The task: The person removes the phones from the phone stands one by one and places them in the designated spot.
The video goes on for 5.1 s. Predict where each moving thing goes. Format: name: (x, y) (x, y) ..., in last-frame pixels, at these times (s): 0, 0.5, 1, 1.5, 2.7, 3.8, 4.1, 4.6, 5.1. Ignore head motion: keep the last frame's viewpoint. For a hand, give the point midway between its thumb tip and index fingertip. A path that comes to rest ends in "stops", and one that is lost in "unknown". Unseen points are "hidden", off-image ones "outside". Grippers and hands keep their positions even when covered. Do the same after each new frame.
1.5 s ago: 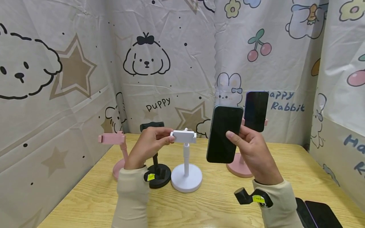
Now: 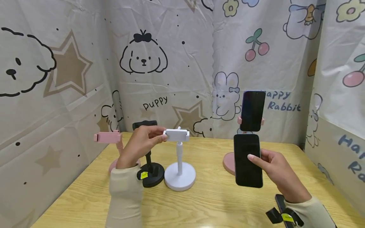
black phone with teal edge: (248, 161) (257, 181) (261, 202) (265, 209) (265, 216) (264, 216) (265, 217) (272, 217) (276, 217)
black phone with dark edge: (290, 216) (290, 216) (290, 216) (290, 216) (290, 216) (290, 216) (291, 216) (296, 216) (300, 216)
black phone with purple edge: (320, 215) (320, 215) (320, 215) (320, 215) (320, 215) (320, 215) (320, 218) (324, 219) (329, 219)
right hand: (241, 151) (251, 175) (253, 193) (257, 199) (258, 205) (254, 209) (255, 209) (261, 210) (265, 210)

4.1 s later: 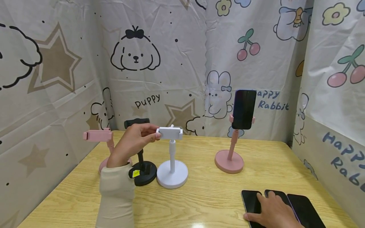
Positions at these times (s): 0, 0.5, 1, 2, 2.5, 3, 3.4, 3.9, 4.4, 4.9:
black phone with teal edge: (255, 212) (262, 212) (265, 211) (265, 208) stops
black phone with dark edge: (280, 209) (284, 209) (288, 209) (288, 209) hidden hidden hidden hidden hidden hidden
black phone with purple edge: (306, 211) (309, 212) (313, 212) stops
left hand: (158, 132) (158, 132) (158, 131) (159, 123) (173, 121) (187, 123) (201, 119) (222, 116) (219, 115) (222, 120)
right hand: (245, 205) (251, 206) (255, 206) (251, 199) (243, 167) (246, 141) (247, 128) (250, 119) (257, 120) (255, 119)

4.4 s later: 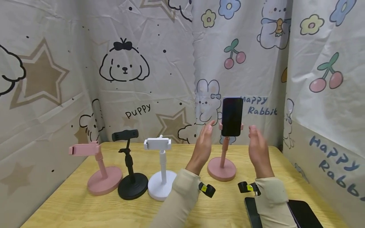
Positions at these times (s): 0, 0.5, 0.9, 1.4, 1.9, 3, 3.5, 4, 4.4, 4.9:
black phone with blue edge: (232, 117) (232, 117) (232, 117) (232, 117) (231, 117) (224, 119) (217, 124) (212, 127) (208, 128) (206, 130)
pink phone stand: (224, 151) (224, 151) (224, 151) (225, 151) (224, 151) (218, 155) (213, 159) (207, 163) (204, 165) (201, 167)
left hand: (208, 123) (211, 127) (213, 126) (215, 124) (214, 123) (207, 125) (200, 129) (194, 133) (190, 135) (188, 136)

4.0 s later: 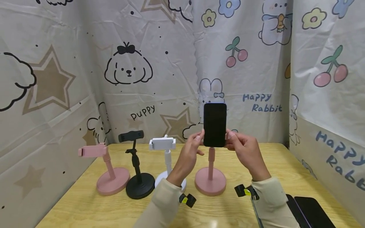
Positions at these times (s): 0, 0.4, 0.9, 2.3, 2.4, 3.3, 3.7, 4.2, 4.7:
black phone with blue edge: (214, 125) (212, 127) (210, 128) stops
pink phone stand: (211, 161) (207, 164) (205, 165) (204, 168) stops
left hand: (198, 132) (194, 134) (192, 135) (190, 137) stops
right hand: (221, 131) (218, 133) (217, 134) (216, 136) (216, 136) (214, 136) (209, 134) (207, 133) (206, 132)

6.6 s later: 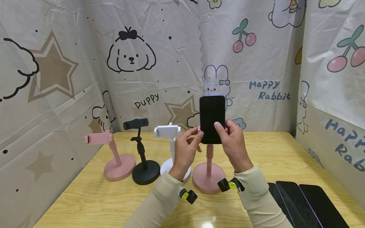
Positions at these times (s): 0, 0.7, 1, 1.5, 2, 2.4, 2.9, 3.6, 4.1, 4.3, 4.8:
black phone with blue edge: (212, 120) (212, 120) (212, 120) (213, 121) (215, 122) (217, 122) (217, 122) (214, 124) (207, 126) (208, 127) (223, 119)
right hand: (210, 123) (209, 123) (209, 123) (211, 124) (212, 122) (212, 122) (213, 123) (210, 124) (206, 127) (206, 127) (220, 120)

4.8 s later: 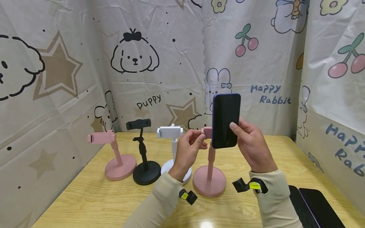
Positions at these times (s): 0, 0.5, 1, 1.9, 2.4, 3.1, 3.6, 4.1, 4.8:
black phone with blue edge: (226, 121) (243, 117) (250, 119) (260, 140) (259, 152) (257, 161) (256, 166) stops
right hand: (222, 122) (239, 117) (247, 119) (254, 138) (255, 150) (254, 159) (252, 160) (257, 158) (257, 161)

